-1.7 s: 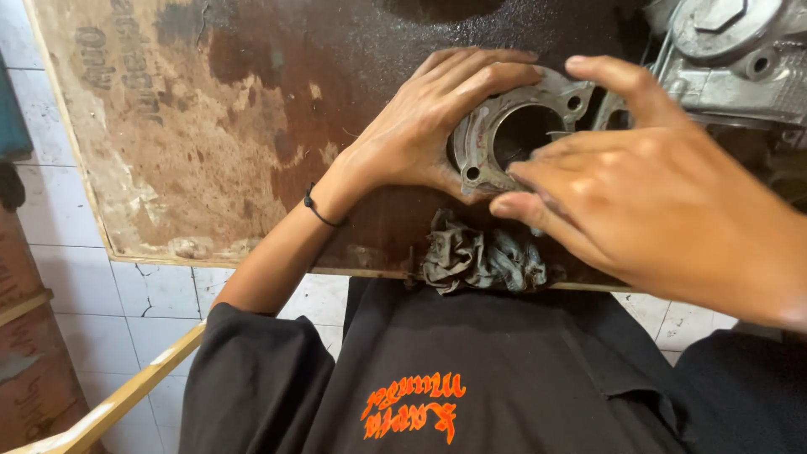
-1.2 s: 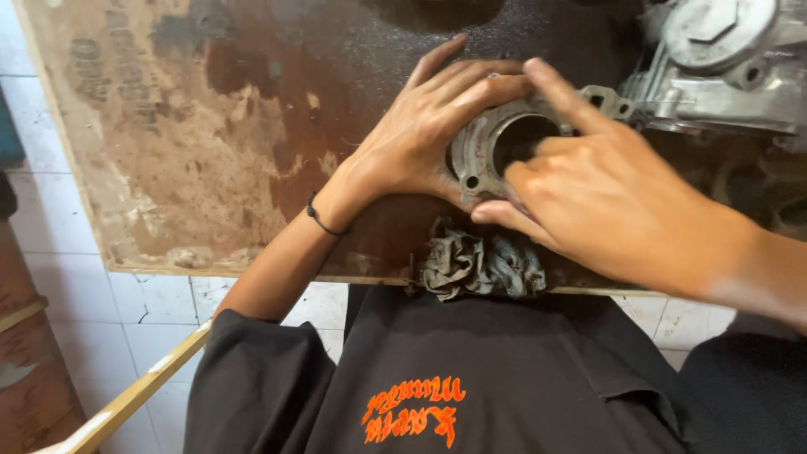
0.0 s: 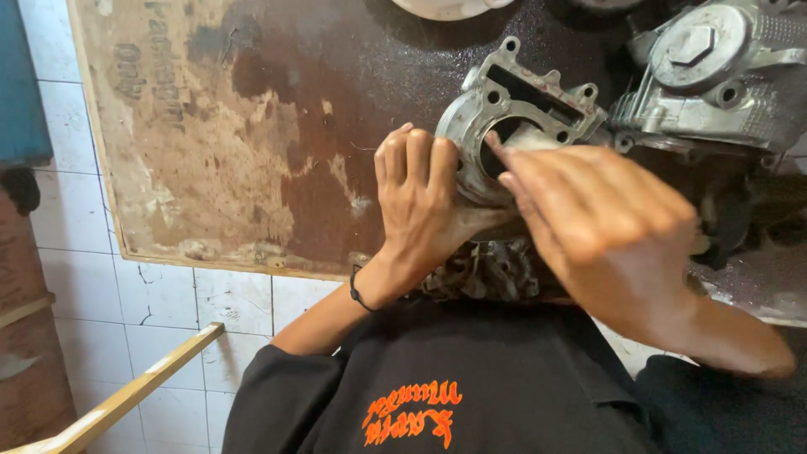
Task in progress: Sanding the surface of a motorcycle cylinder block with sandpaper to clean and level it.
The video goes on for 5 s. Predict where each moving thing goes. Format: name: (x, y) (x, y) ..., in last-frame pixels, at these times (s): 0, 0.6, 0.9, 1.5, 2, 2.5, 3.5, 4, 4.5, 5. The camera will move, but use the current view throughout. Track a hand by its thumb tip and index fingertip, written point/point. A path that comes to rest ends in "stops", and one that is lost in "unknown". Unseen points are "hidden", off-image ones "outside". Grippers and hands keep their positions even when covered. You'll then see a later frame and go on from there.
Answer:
finned metal cylinder block: (517, 132) (502, 154) (508, 157) (515, 160) stops
piece of sandpaper: (523, 141) (526, 181) (510, 221) (543, 191) (539, 189) (601, 155) (502, 207) (504, 214) (502, 222) (504, 221)
left hand: (508, 192)/(449, 151) (504, 215)/(472, 192) (510, 237)/(478, 147) (514, 239)/(508, 85) (511, 240)/(502, 90) (498, 243)/(504, 91) (503, 237)/(506, 95) (507, 233)/(506, 95) (502, 231)/(509, 96) (502, 233)/(501, 100)
right hand: (519, 180)/(519, 153) (503, 222)/(521, 209) (485, 244)/(502, 205) (486, 232)/(532, 223) (495, 233)/(525, 220) (560, 212)/(546, 177) (487, 232)/(517, 215) (480, 231)/(514, 217) (482, 221)/(520, 222) (481, 228)/(508, 216)

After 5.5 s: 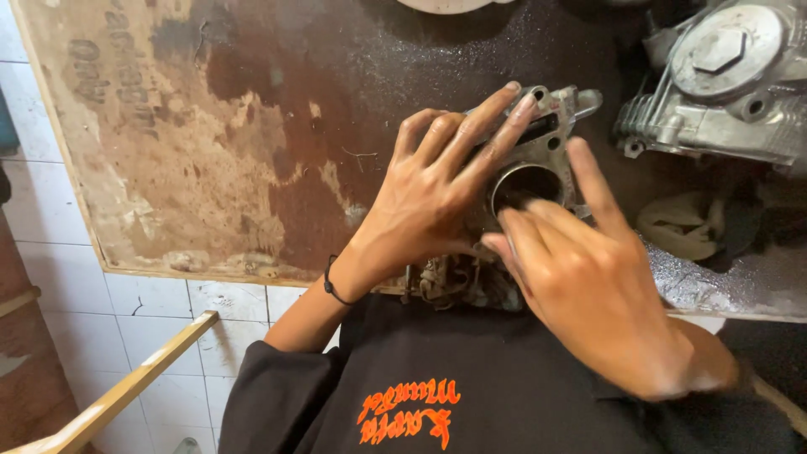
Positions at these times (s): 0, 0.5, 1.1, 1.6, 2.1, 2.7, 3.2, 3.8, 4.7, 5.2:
finned metal cylinder block: (527, 168) (524, 164) (522, 164) (525, 177) (527, 175) (530, 174) (527, 184) (522, 185) (516, 181) (522, 170)
piece of sandpaper: (508, 233) (502, 236) (503, 236) hidden hidden hidden hidden (622, 160) (528, 225) (510, 197)
left hand: (503, 238)/(517, 105) (496, 253)/(517, 105) (500, 240)/(514, 105) (501, 220)/(516, 107) (499, 221)/(503, 107) (500, 224)/(505, 109) (506, 227)/(511, 112) (504, 261)/(509, 107) (504, 246)/(514, 109) (517, 253)/(516, 107)
right hand: (486, 242)/(524, 241) (490, 236)/(517, 226) (469, 256)/(521, 235) (470, 265)/(520, 236) (470, 254)/(542, 246) (476, 260)/(542, 245) (495, 274)/(530, 246) (633, 251)/(640, 187) (534, 286)/(520, 243) (529, 251)/(516, 213)

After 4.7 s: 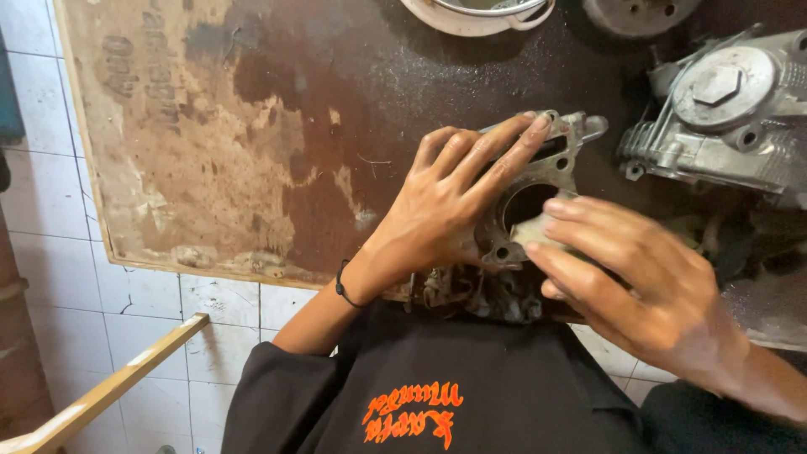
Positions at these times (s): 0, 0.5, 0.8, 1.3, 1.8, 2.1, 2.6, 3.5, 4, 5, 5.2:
finned metal cylinder block: (530, 189) (536, 179) (540, 186) (542, 193) (541, 198) (540, 196) (537, 181) (542, 140) (525, 169) (537, 183) (538, 181)
piece of sandpaper: (540, 230) (521, 205) (528, 213) (524, 232) (646, 177) (665, 161) (596, 177) (530, 200) (549, 237) (595, 193) (604, 187)
left hand: (513, 252)/(533, 122) (525, 258)/(535, 121) (529, 251)/(536, 119) (525, 231)/(537, 125) (516, 268)/(542, 121) (534, 271)/(543, 126) (533, 258)/(537, 106) (526, 164)/(498, 69) (512, 157)/(489, 132) (562, 247)/(553, 143) (553, 223)/(550, 140)
right hand: (543, 286)/(532, 245) (537, 256)/(526, 220) (536, 248)/(540, 226) (541, 276)/(539, 243) (717, 163)/(664, 158) (695, 176)/(675, 165) (599, 233)/(606, 204) (525, 231)/(521, 215) (524, 257)/(536, 222) (599, 230)/(599, 159) (590, 226)/(590, 156)

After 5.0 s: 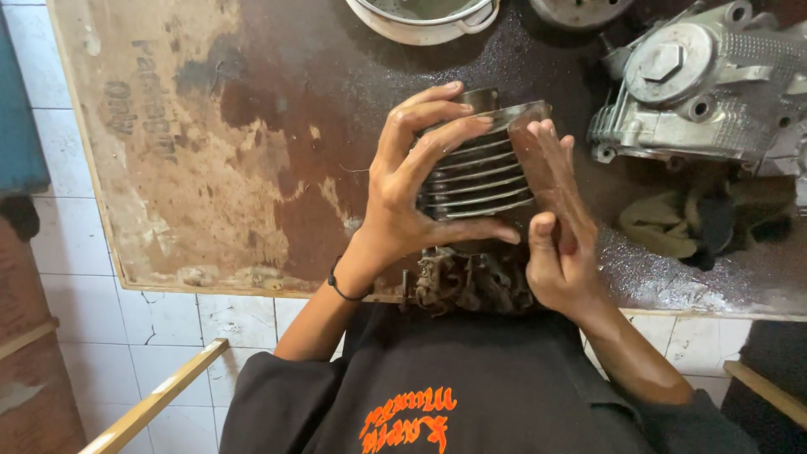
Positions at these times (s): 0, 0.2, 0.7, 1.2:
piece of sandpaper: (540, 170) (545, 162) (484, 170) (534, 149)
left hand: (516, 224)/(482, 124) (507, 204)/(481, 122) (487, 194)/(438, 98) (490, 196)/(453, 89)
right hand: (546, 203)/(541, 139) (535, 199)/(531, 136) (507, 219)/(494, 171) (526, 211)/(515, 154)

